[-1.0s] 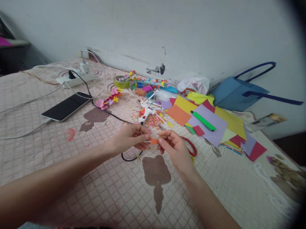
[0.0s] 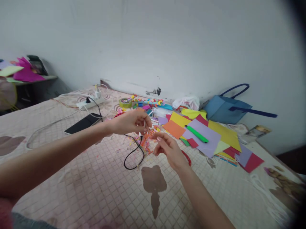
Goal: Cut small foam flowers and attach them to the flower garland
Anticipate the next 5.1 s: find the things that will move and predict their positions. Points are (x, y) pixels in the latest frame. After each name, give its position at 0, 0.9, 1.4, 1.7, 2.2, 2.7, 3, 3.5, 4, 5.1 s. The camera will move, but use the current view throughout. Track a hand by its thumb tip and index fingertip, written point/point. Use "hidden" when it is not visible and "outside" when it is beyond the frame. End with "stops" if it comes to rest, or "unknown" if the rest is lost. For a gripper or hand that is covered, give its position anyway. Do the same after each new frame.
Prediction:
orange tassel with white string loop: (151, 134) (161, 126) (182, 138) (184, 144) (185, 147) (146, 125) (136, 120) (126, 129) stops
left hand: (149, 131)/(150, 129) (168, 119)/(167, 117) (189, 130)/(188, 128) (193, 129)/(190, 128) (195, 115)/(194, 115) (159, 107)/(157, 108) (146, 105)/(144, 106) (132, 115)/(130, 117) unknown
right hand: (157, 138)/(154, 136) (192, 140)/(188, 144) (194, 136)/(185, 135) (191, 142)/(188, 148) (189, 146)/(184, 151) (195, 142)/(193, 148) (195, 144)/(192, 142) (196, 146)/(193, 144) (194, 148)/(193, 146) (162, 144)/(163, 145)

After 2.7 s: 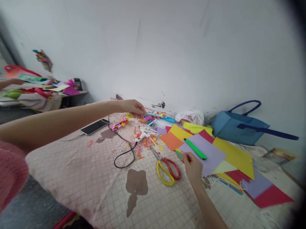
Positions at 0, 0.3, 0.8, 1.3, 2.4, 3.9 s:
orange tassel with white string loop: (135, 129) (129, 125) (124, 134) stops
left hand: (145, 115)/(145, 116) (136, 113)/(136, 115) (130, 121)/(128, 124) unknown
right hand: (183, 153)/(182, 159) (183, 155)/(183, 154) (184, 157)/(185, 156) (183, 159)/(184, 158) (148, 149)/(149, 149) (173, 140)/(170, 137)

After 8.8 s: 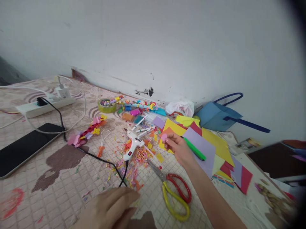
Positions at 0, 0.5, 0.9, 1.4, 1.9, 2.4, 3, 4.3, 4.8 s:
small pink foam piece: (164, 137) (134, 187) (132, 190) (135, 194) (135, 199) (132, 188) (132, 188) (138, 215) (138, 210)
scissors with red and yellow handles: (168, 184) (168, 184) (168, 184) (168, 184) (168, 184) (168, 184) (178, 188) (159, 192) (164, 190)
left hand: (130, 207)/(140, 197) (133, 194)/(132, 196) (134, 198)/(128, 203) (136, 195)/(131, 201) (137, 201)/(132, 203) (133, 189)/(127, 194) (133, 188)/(127, 195) (144, 220)/(135, 223) (142, 214)/(135, 217)
right hand: (164, 140)/(165, 141) (134, 191)/(133, 191) (144, 187)/(141, 190) (138, 197)/(137, 202) (138, 198)/(137, 204) (173, 187)/(179, 185) (181, 197)/(185, 193) (141, 215)/(146, 210) (143, 211)/(146, 206)

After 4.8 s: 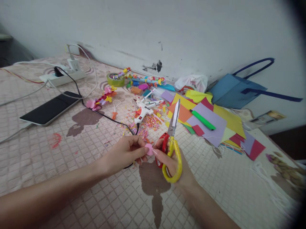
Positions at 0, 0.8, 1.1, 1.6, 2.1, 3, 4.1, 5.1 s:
small pink foam piece: (149, 149) (138, 125) (142, 132) (149, 142) (148, 144) (148, 147) (147, 124) (148, 135)
scissors with red and yellow handles: (171, 140) (166, 143) (163, 144) (168, 136) (169, 136) (167, 136) (172, 132) (173, 136)
left hand: (153, 149)/(147, 153) (139, 125)/(136, 129) (141, 131)/(139, 137) (148, 137)/(148, 144) (150, 144)/(144, 147) (152, 148)/(146, 152) (149, 125)/(145, 131) (150, 136)/(145, 141)

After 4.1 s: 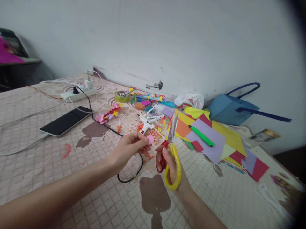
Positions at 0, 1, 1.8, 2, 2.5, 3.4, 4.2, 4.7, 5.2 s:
small pink foam piece: (150, 139) (150, 149) (152, 155) (152, 155) (147, 143) (154, 160) (141, 136) stops
scissors with red and yellow handles: (171, 148) (173, 152) (172, 152) (172, 152) (166, 157) (172, 153) (156, 165) stops
left hand: (151, 140)/(147, 145) (152, 150)/(148, 155) (156, 157)/(149, 158) (156, 156)/(149, 158) (147, 144)/(144, 149) (156, 162)/(150, 165) (142, 137)/(140, 142) stops
right hand: (162, 149)/(157, 155) (157, 155)/(158, 155) (155, 157)/(157, 155) (155, 157)/(157, 155) (157, 157)/(154, 163) (156, 159)/(158, 157) (149, 167)/(149, 174) stops

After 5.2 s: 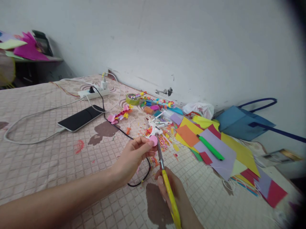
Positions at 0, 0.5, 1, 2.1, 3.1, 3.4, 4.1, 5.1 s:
left hand: (156, 142)/(153, 147) (155, 142)/(153, 147) (155, 142)/(153, 146) (154, 140)/(151, 143) (153, 138)/(152, 143) (152, 136)/(151, 140) (155, 140)/(151, 143) (155, 138)/(151, 141)
right hand: (157, 174)/(157, 183) (158, 175)/(158, 183) (158, 176)/(160, 184) (159, 178)/(162, 185) (158, 178)/(161, 185) (158, 178)/(161, 186) (157, 182)/(162, 187) (159, 181)/(163, 188)

